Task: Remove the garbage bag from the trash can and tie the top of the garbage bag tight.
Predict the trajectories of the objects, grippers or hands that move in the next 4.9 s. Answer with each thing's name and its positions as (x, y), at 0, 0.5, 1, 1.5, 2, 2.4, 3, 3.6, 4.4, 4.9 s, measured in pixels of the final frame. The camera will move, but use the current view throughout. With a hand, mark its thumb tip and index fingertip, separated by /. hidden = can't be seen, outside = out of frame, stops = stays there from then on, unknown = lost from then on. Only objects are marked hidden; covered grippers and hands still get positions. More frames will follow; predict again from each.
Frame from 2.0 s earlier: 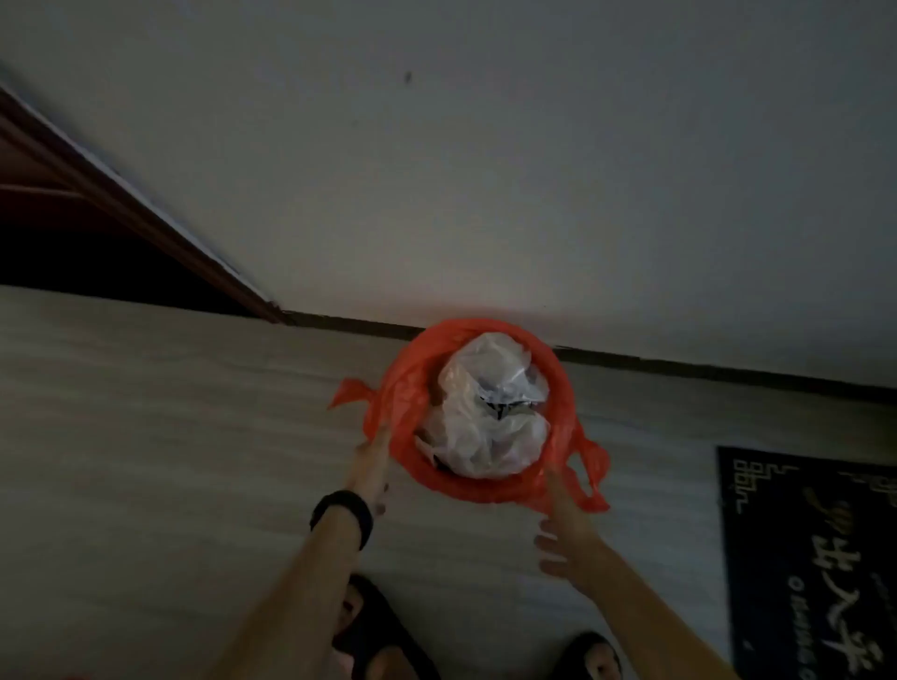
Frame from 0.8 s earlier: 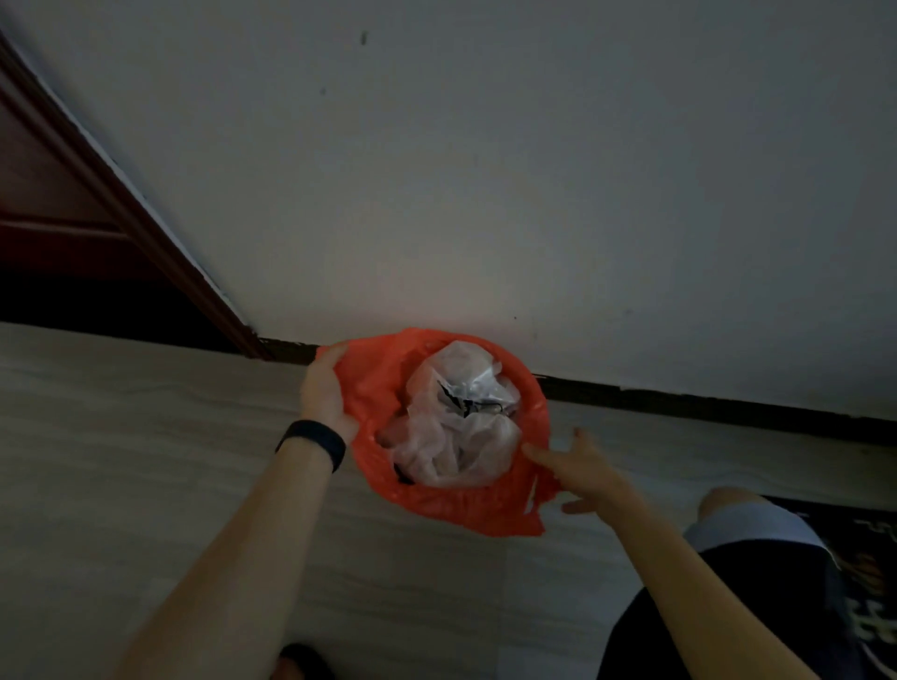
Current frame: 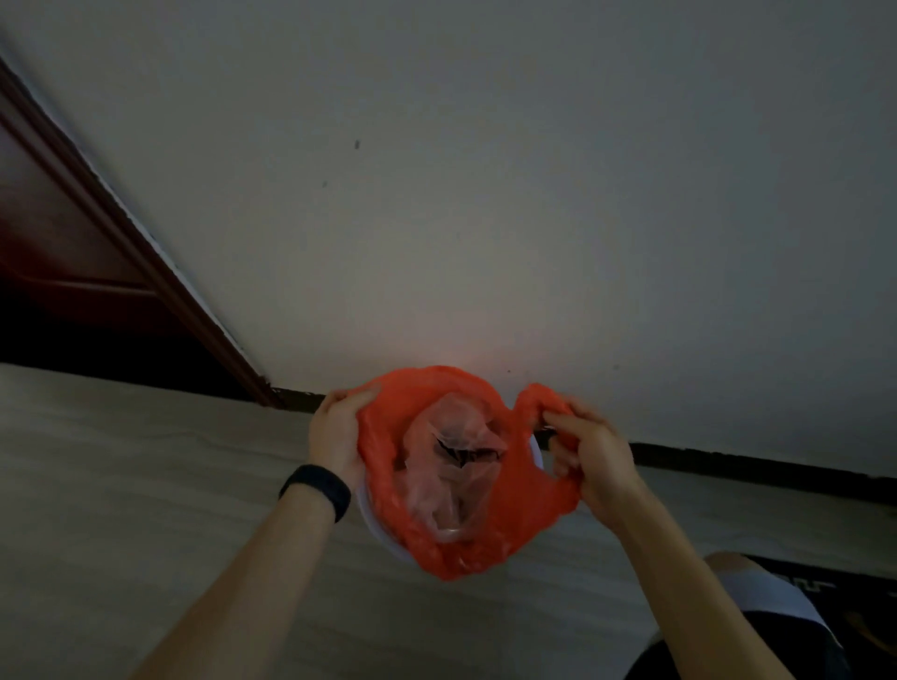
red plastic garbage bag: (460, 470) (462, 474) (488, 476) (472, 476) (459, 483) (439, 487) (338, 379) (218, 548) (167, 523) (173, 530)
left hand: (382, 389)/(368, 395) (384, 395)/(369, 405) (572, 469)/(505, 383) (514, 418)/(534, 382) (438, 439)/(420, 425) (430, 421)/(421, 432) (280, 292)/(277, 299) (181, 465)/(180, 467) (36, 501)/(60, 496) (95, 513)/(99, 509)
right hand: (542, 419)/(532, 420) (528, 400)/(534, 401) (527, 358)/(525, 363) (542, 366)/(541, 374) (525, 462)/(529, 481) (521, 454)/(515, 479) (537, 440)/(544, 462) (330, 487)/(338, 446) (205, 438)/(213, 443) (225, 437)/(213, 442)

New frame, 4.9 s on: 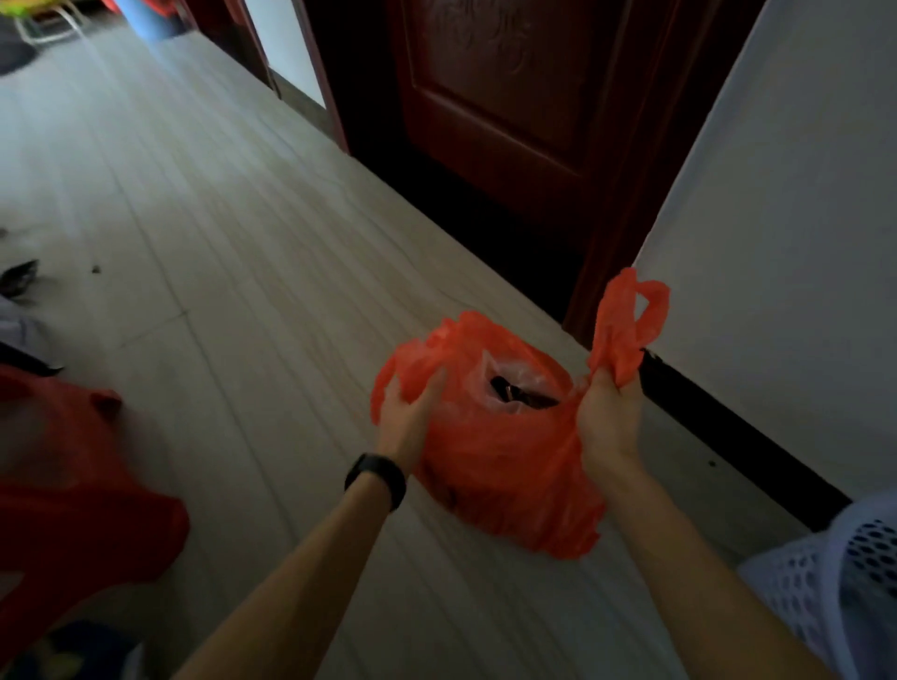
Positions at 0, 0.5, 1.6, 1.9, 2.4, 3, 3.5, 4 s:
red plastic garbage bag: (498, 437) (527, 468) (538, 513) (525, 496) (541, 503) (537, 524) (542, 524) (550, 535)
left hand: (445, 369)/(437, 361) (528, 366)/(520, 376) (470, 378)/(479, 386) (471, 388)/(488, 396) (519, 393)/(536, 403) (510, 408)/(524, 428) (497, 412)/(500, 421) (573, 420)/(562, 434)
right hand: (600, 370)/(584, 366) (634, 371)/(621, 396) (574, 440)/(580, 424) (599, 389)/(593, 410) (580, 396)/(579, 415) (603, 422)/(589, 420) (601, 425)/(583, 437) (582, 439)/(567, 450)

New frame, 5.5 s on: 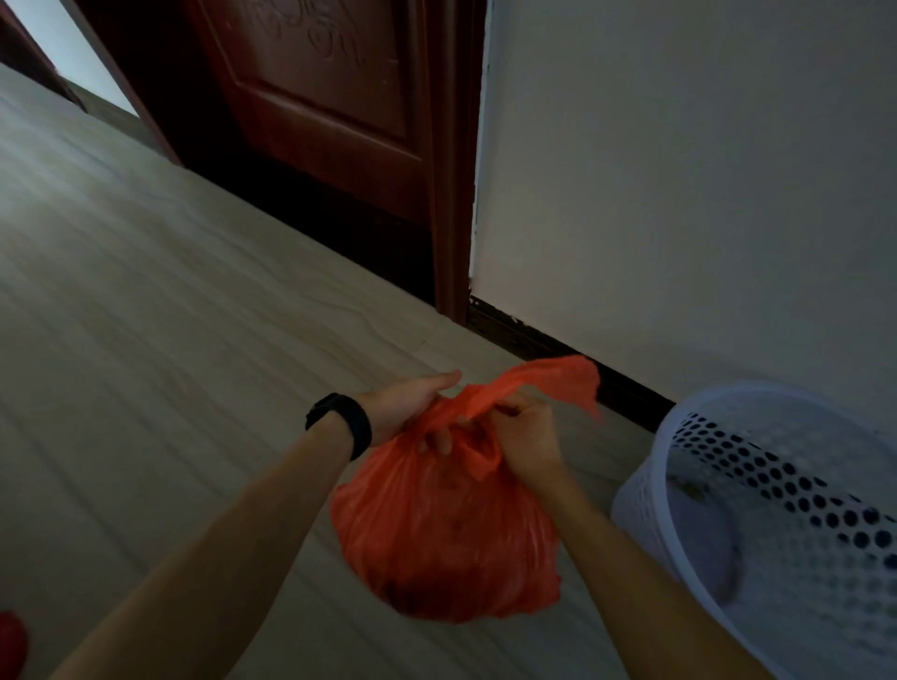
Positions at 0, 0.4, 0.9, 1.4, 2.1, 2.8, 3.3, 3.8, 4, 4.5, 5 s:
red plastic garbage bag: (448, 516) (459, 520) (455, 523) (438, 523) (440, 537) (444, 530) (455, 534) (439, 533) stops
left hand: (462, 370)/(473, 432) (451, 365)/(442, 350) (365, 424)/(360, 396) (326, 407)/(334, 398) (408, 431)/(416, 427) (407, 432)/(414, 468) (450, 441)/(458, 410) (448, 443)/(456, 438) (443, 417)/(454, 445) (440, 437)/(444, 446) (382, 462)/(381, 444)
right hand: (482, 411)/(466, 404) (477, 386)/(463, 404) (547, 438)/(555, 457) (553, 444)/(549, 462) (480, 464)/(473, 464) (470, 445)/(464, 472) (461, 408)/(449, 417) (458, 451)/(460, 448) (462, 457)/(465, 432) (461, 438)/(465, 444) (489, 464)/(506, 477)

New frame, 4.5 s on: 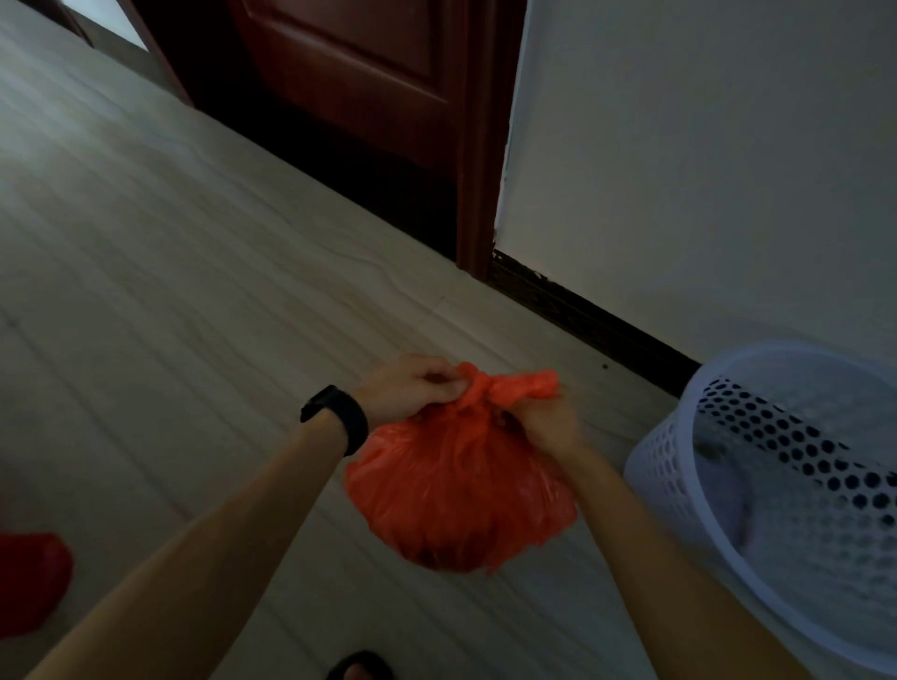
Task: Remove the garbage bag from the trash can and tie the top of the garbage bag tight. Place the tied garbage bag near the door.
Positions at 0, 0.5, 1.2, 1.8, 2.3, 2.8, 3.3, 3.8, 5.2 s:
red plastic garbage bag: (460, 477) (463, 474) (467, 460) (238, 48) hidden hidden hidden hidden hidden
left hand: (464, 386)/(468, 395) (406, 408)/(405, 392) (498, 461)/(480, 411) outside unknown
right hand: (484, 389)/(489, 394) (514, 414)/(529, 427) (535, 387)/(535, 415) outside unknown

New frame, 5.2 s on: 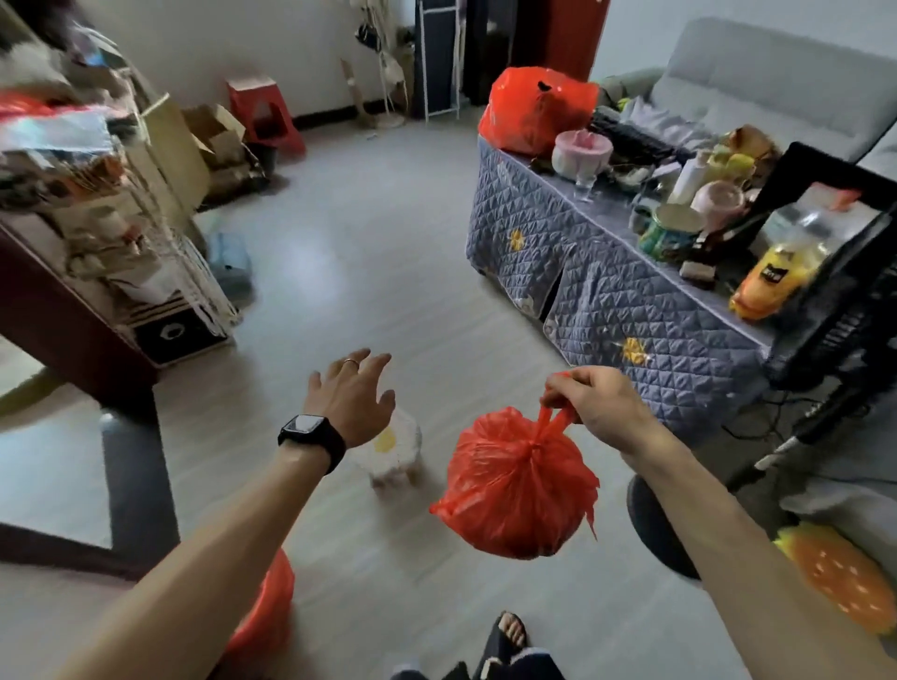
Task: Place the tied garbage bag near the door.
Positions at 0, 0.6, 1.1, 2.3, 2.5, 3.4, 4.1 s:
red plastic garbage bag: (517, 484) (502, 222) (457, 133) (470, 24) (482, 13) (534, 2) (584, 23)
left hand: (392, 391)/(386, 352) (405, 194)/(395, 177) (399, 109)/(392, 98) (453, 8)/(455, 3) (465, 0)/outside outside (577, 9)/(583, 9)
right hand: (546, 375)/(541, 393) (502, 161)/(503, 174) (455, 80)/(456, 90) (482, 3)/(479, 10) outside/(493, 2) outside (593, 23)/(590, 23)

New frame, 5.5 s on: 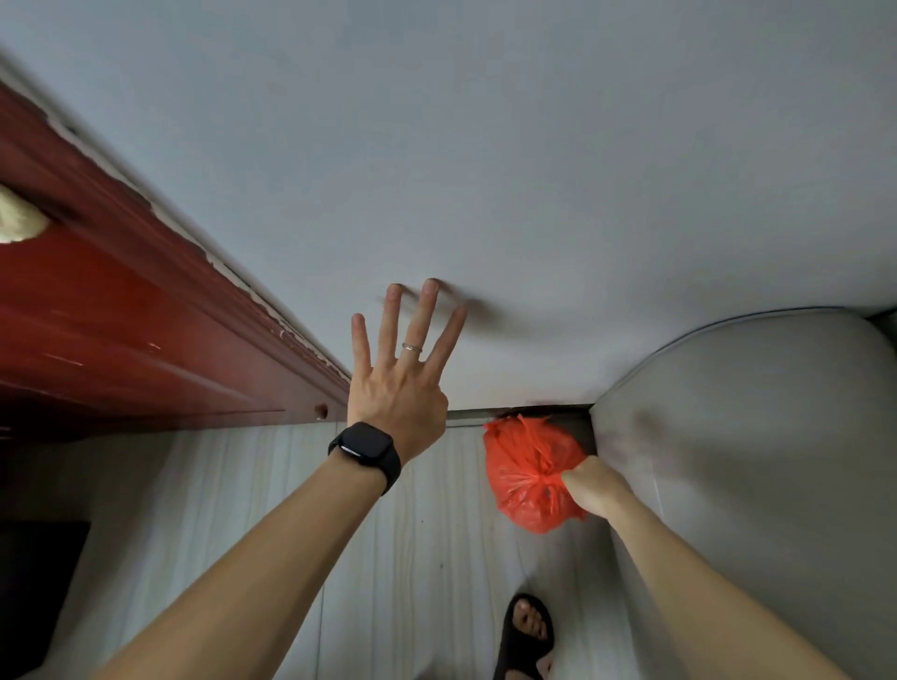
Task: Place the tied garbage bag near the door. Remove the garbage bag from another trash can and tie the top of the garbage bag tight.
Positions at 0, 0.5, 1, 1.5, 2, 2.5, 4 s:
red plastic garbage bag: (534, 472) (510, 530) (510, 530) hidden hidden hidden hidden
left hand: (420, 390)/(451, 305) (184, 601)/(218, 437) unknown
right hand: (564, 479)/(566, 489) (381, 452)/(378, 472) unknown

